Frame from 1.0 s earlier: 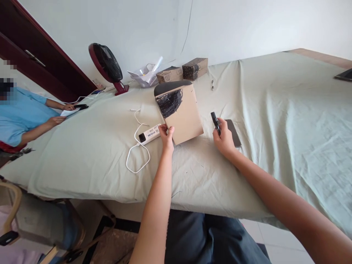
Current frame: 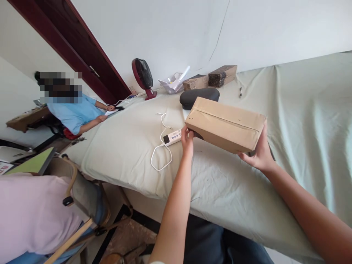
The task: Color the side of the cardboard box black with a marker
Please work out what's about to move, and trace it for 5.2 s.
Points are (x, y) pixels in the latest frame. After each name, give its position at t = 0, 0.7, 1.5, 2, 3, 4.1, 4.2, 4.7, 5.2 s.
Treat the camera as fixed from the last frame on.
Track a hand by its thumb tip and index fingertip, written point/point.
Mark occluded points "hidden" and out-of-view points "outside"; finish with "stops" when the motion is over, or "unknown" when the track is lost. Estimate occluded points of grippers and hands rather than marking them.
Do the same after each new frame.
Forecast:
cardboard box with black-colored corner: (225, 126) (219, 130) (214, 130) (195, 127) (206, 135) (201, 128) (203, 128) (214, 128) (210, 133)
dark smartphone: (265, 146) (265, 146) (265, 146) (265, 146) (257, 140) (281, 148) stops
left hand: (193, 130)/(191, 126) (183, 129)/(190, 126) (184, 131)/(191, 128) (177, 132)/(184, 130) (185, 131)/(191, 132) (181, 130)/(182, 126) (183, 130)/(181, 125) (181, 130)/(187, 128) (178, 131)/(186, 127)
right hand: (234, 154)/(261, 118) (229, 154)/(254, 127) (229, 155)/(250, 126) (233, 147)/(233, 130) (247, 143)/(266, 132) (228, 154)/(234, 137) (230, 152)/(237, 134) (229, 152)/(257, 121) (228, 156)/(252, 124)

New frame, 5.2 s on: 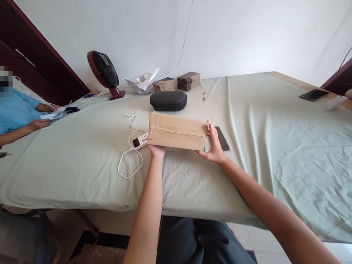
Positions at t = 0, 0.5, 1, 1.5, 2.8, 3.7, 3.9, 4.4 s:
cardboard box with black-colored corner: (178, 132) (181, 130) (181, 129) (183, 129) (184, 173) (189, 184) (189, 186) (192, 170)
left hand: (147, 132)/(156, 128) (149, 132)/(158, 129) (152, 130)/(157, 129) (152, 130)/(162, 129) (135, 174)/(120, 149) unknown
right hand: (194, 152)/(210, 123) (194, 154)/(215, 121) (198, 148)/(212, 123) (209, 141)/(208, 130) (312, 229)/(243, 149) (222, 208)/(209, 171) (218, 203)/(212, 165) (211, 197)/(213, 160)

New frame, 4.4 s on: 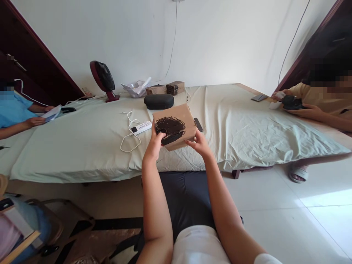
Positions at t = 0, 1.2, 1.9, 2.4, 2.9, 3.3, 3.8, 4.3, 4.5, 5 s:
cardboard box with black-colored corner: (174, 127) (158, 135) (156, 136) (164, 134) (166, 135) (167, 134) (165, 131) (162, 126) (162, 126) (164, 131)
black marker: hidden (183, 127) (191, 126) (185, 134) (198, 126) (216, 113) (191, 140) (176, 142) (183, 139) (194, 129)
left hand: (165, 131)/(159, 119) (158, 137)/(137, 123) (155, 138)/(133, 126) (163, 139)/(143, 123) (165, 138)/(145, 123) (168, 139)/(146, 122) (169, 139)/(148, 118) (166, 134)/(154, 118) (173, 136)/(159, 117) (170, 143)/(155, 119)
right hand: (185, 141)/(186, 125) (185, 133)/(186, 127) (190, 125)/(190, 126) (181, 124)/(180, 128) unknown

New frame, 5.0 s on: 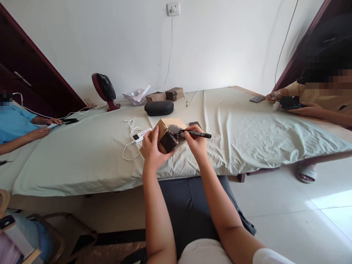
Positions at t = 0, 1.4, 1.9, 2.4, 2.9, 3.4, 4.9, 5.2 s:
black marker: (196, 133) (188, 144) (195, 140) (200, 142) (178, 150) (191, 146) (183, 147) (190, 135)
left hand: (173, 149)/(157, 126) (167, 146)/(146, 128) (169, 153)/(155, 128) (165, 150)/(148, 129) (167, 142)/(152, 127) (173, 151)/(161, 128) (166, 147)/(145, 129) (164, 149)/(143, 131)
right hand: (185, 132)/(186, 133) (179, 140)/(177, 140) (185, 135)/(182, 134) (189, 139)/(186, 142) (168, 145)/(169, 144) (183, 137)/(184, 141) (177, 143)/(177, 147) (184, 130)/(185, 135)

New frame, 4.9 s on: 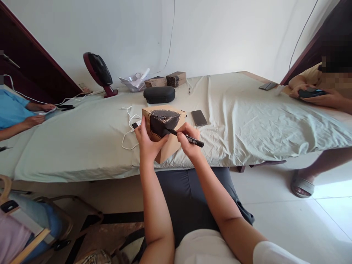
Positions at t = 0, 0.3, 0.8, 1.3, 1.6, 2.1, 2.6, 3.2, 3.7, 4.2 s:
cardboard box with black-colored corner: (164, 131) (163, 131) (156, 126) (164, 117) (166, 109) stops
black marker: (185, 137) (194, 124) (192, 114) (191, 114) (194, 120) (186, 130) (192, 128) (178, 132) (178, 133) (191, 119)
black marker cap: (186, 115) (186, 115) (186, 115) (188, 104) (185, 105) (170, 114) (169, 114) (165, 117) (162, 119) (169, 116)
left hand: (167, 136)/(143, 116) (164, 139)/(142, 118) (155, 135)/(139, 127) (169, 132)/(155, 127) (170, 129)/(164, 126) (175, 128)/(176, 123) (174, 128)/(173, 121) (169, 127)/(169, 127) (162, 126)/(163, 128) (171, 125)/(171, 126)
right hand: (179, 133)/(179, 137) (187, 118)/(188, 123) (189, 116)/(188, 112) (188, 114)/(187, 112) (188, 122)/(190, 119) (181, 132)/(179, 129) (183, 129)/(181, 127) (179, 133)/(185, 135) (179, 132)/(181, 134) (184, 121)/(184, 122)

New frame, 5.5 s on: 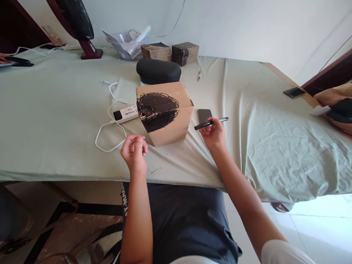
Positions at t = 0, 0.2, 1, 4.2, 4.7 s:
cardboard box with black-colored corner: (164, 113) (164, 113) (164, 113) hidden (162, 123)
dark smartphone: (205, 117) (205, 117) (205, 117) (156, 167) (187, 143)
left hand: (143, 136)/(143, 141) (138, 135)/(139, 141) (195, 145)/(192, 126) unknown
right hand: (211, 114)/(211, 122) (208, 115)/(208, 122) (204, 119)/(199, 124) (157, 183)/(135, 163) (206, 140)/(175, 138)

